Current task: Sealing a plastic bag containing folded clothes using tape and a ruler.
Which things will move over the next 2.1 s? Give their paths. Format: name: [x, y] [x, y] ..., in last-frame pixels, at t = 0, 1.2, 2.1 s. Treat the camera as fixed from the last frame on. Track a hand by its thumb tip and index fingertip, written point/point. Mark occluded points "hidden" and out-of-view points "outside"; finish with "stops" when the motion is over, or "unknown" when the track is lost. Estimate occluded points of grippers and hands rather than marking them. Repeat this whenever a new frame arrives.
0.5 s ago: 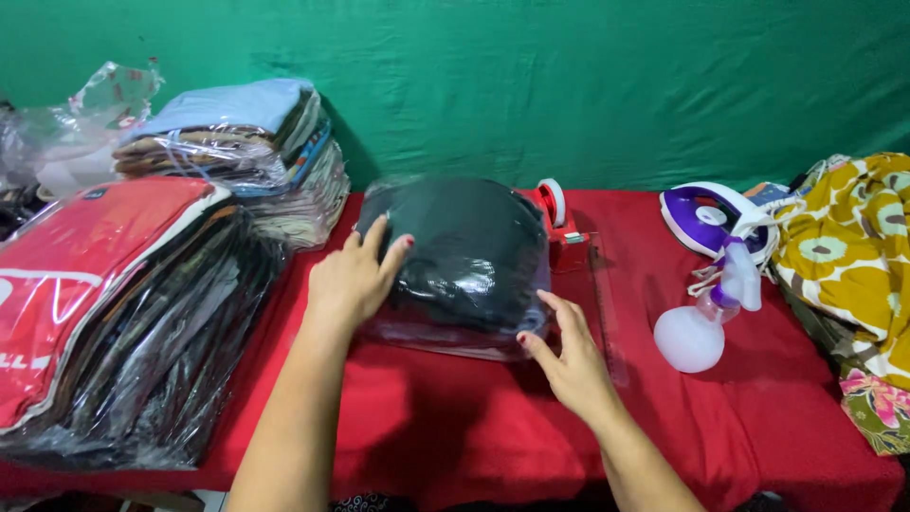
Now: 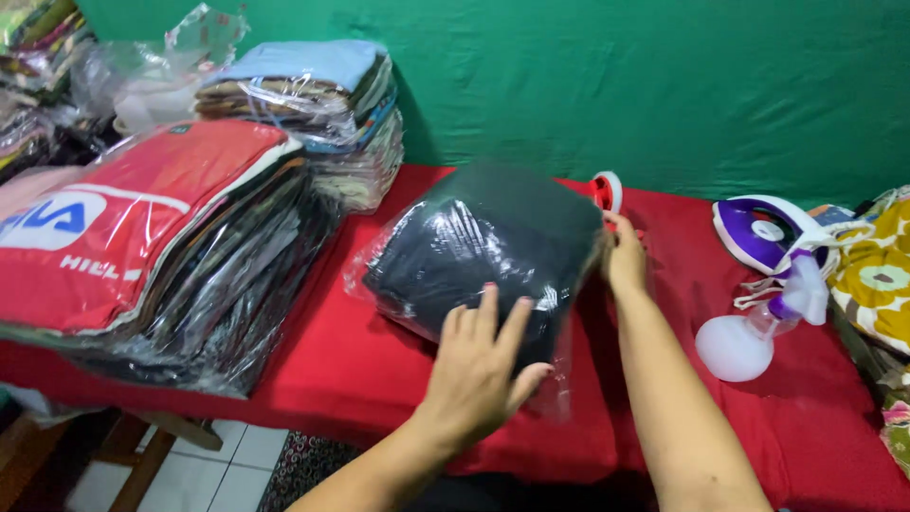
plastic bag of dark folded clothes: [481, 267] [525, 240] [530, 238]
left hand: [541, 365]/[519, 295] [392, 312]/[375, 298] [433, 311]/[445, 310]
right hand: [605, 228]/[605, 214] [621, 325]/[652, 299] [440, 316]/[425, 279]

